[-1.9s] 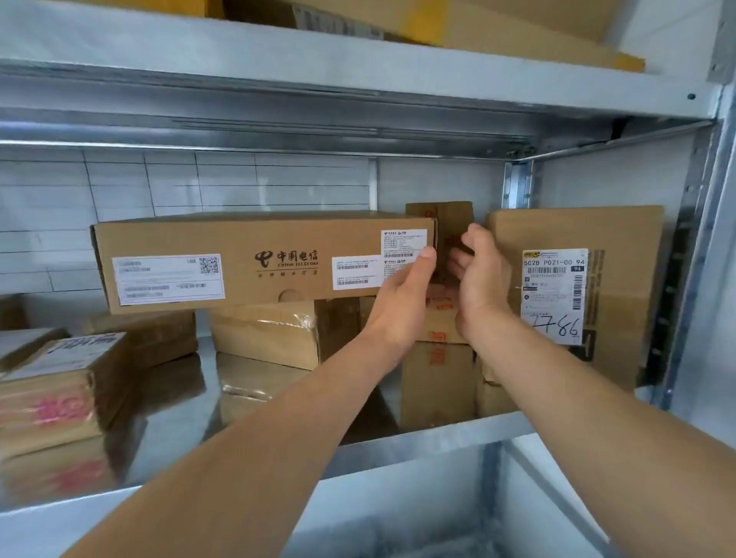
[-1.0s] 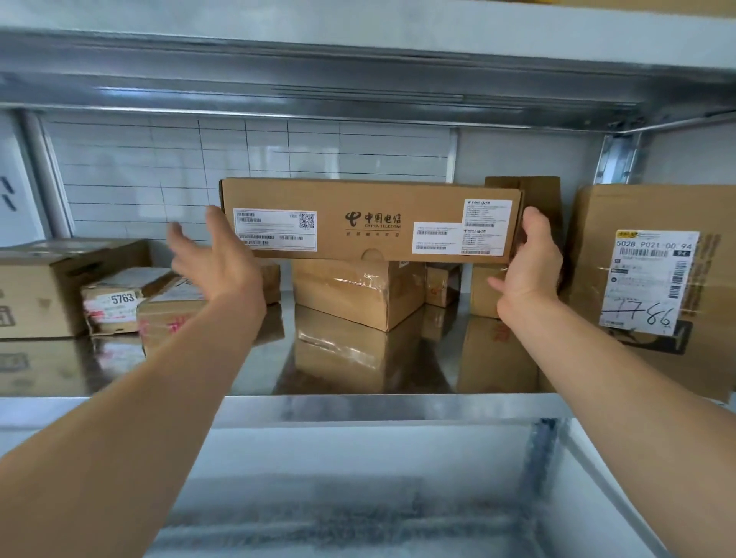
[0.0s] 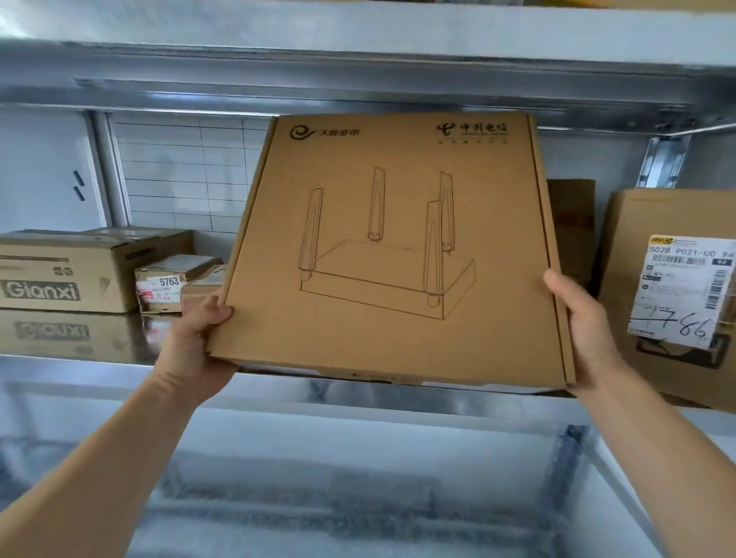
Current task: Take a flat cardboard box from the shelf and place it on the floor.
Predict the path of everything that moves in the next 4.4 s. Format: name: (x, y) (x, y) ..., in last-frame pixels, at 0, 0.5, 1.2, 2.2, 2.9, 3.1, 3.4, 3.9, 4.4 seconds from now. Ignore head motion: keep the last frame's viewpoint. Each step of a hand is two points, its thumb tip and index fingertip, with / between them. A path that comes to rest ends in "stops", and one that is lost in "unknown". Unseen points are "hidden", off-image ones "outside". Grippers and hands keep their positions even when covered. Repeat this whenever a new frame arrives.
flat China Telecom router box: (393, 247) (387, 254) (288, 373) outside outside outside outside outside outside
left hand: (233, 310)/(257, 291) (193, 279)/(249, 291) (31, 379)/(118, 393) outside unknown
right hand: (544, 274)/(511, 277) (542, 307)/(512, 283) (435, 324)/(423, 309) (71, 517)/(80, 493) outside outside unknown

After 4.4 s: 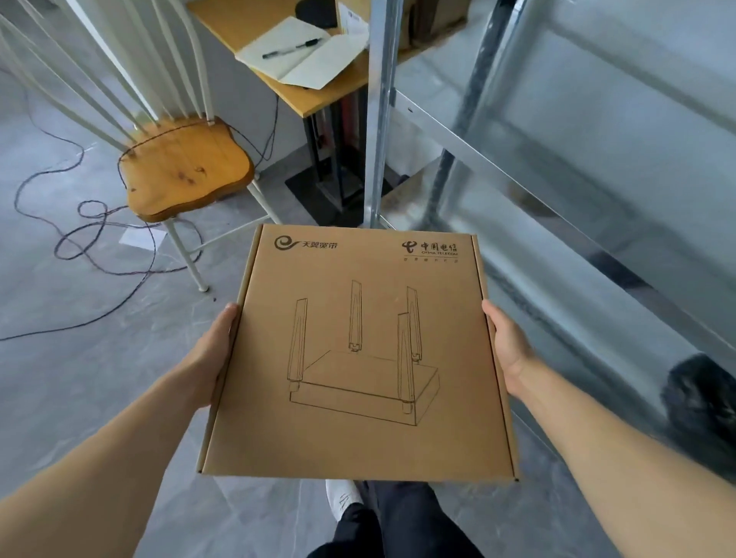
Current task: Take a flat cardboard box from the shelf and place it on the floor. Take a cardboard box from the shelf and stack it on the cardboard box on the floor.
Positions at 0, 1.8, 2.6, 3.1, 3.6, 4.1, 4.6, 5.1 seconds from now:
flat China Telecom router box: (362, 347) (287, 301) (323, 276) (326, 272) (322, 274) (323, 271) (336, 278) (336, 278)
left hand: (237, 303)/(267, 335) (264, 226)/(263, 246) (298, 215)/(296, 227) (301, 213)/(300, 217) (299, 217)/(300, 221) (300, 213)/(296, 218) (338, 182)/(344, 196) (437, 191)/(449, 201)
right hand: (485, 306)/(455, 318) (352, 299)/(345, 314) (374, 271)/(386, 286) (370, 270)/(390, 286) (370, 279)/(386, 291) (371, 275)/(386, 288) (396, 253)/(413, 270) (484, 280)/(512, 310)

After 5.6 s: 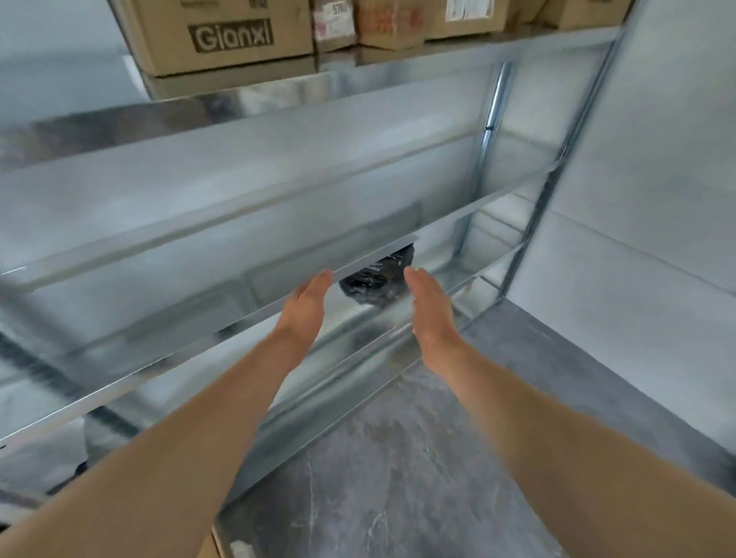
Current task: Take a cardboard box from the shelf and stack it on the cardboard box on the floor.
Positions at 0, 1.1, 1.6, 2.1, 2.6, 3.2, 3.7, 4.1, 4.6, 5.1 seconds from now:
cardboard box with black fragile symbol: (589, 11) (589, 11) (589, 11) (589, 11) outside (551, 20) (544, 26) (540, 25) outside (549, 70)
left hand: (331, 266)/(329, 274) outside/(523, 4) outside outside outside outside outside outside outside outside/(564, 14)
right hand: (405, 269)/(419, 265) (580, 16)/(580, 23) outside outside outside outside outside outside outside (640, 8)/(631, 11)

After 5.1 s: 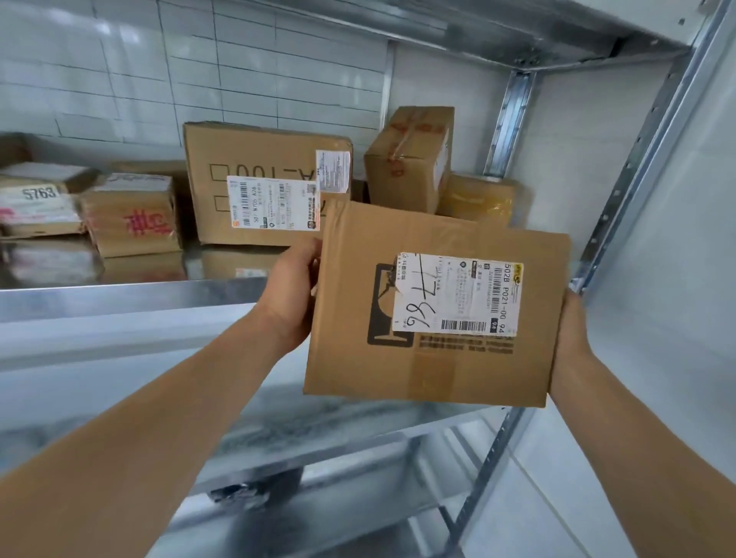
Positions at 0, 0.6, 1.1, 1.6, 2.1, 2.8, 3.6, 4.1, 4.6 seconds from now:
cardboard box with black fragile symbol: (437, 305) (306, 412) (67, 532) outside outside outside outside outside outside
left hand: (333, 245)/(357, 266) (147, 364)/(201, 374) outside outside unknown
right hand: (544, 273)/(514, 279) (407, 333)/(398, 347) (216, 397)/(209, 428) outside outside outside outside outside outside

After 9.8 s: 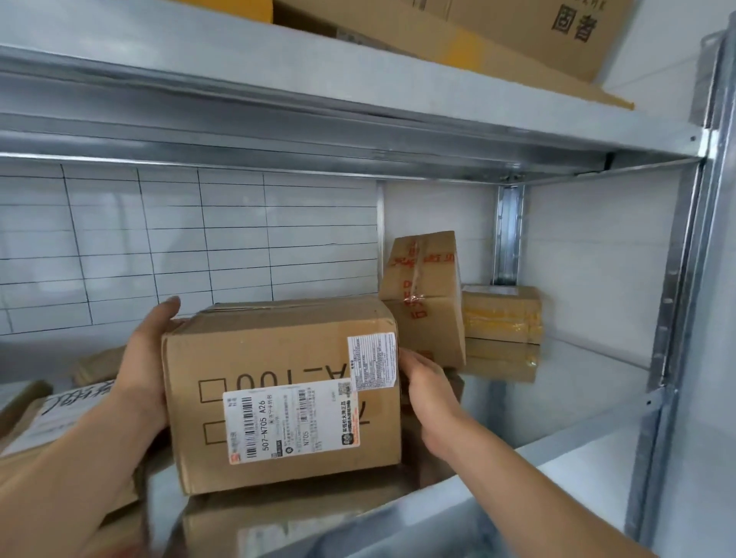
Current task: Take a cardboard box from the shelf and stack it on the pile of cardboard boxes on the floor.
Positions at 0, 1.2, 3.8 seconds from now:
cardboard box with red-printed tape: (423, 297) (434, 301) outside
cardboard box marked A_100: (282, 394) (242, 381) (242, 381)
left hand: (190, 291)/(222, 318) (424, 301)/(413, 294) outside
right hand: (395, 348)/(379, 356) (444, 313)/(457, 279) outside

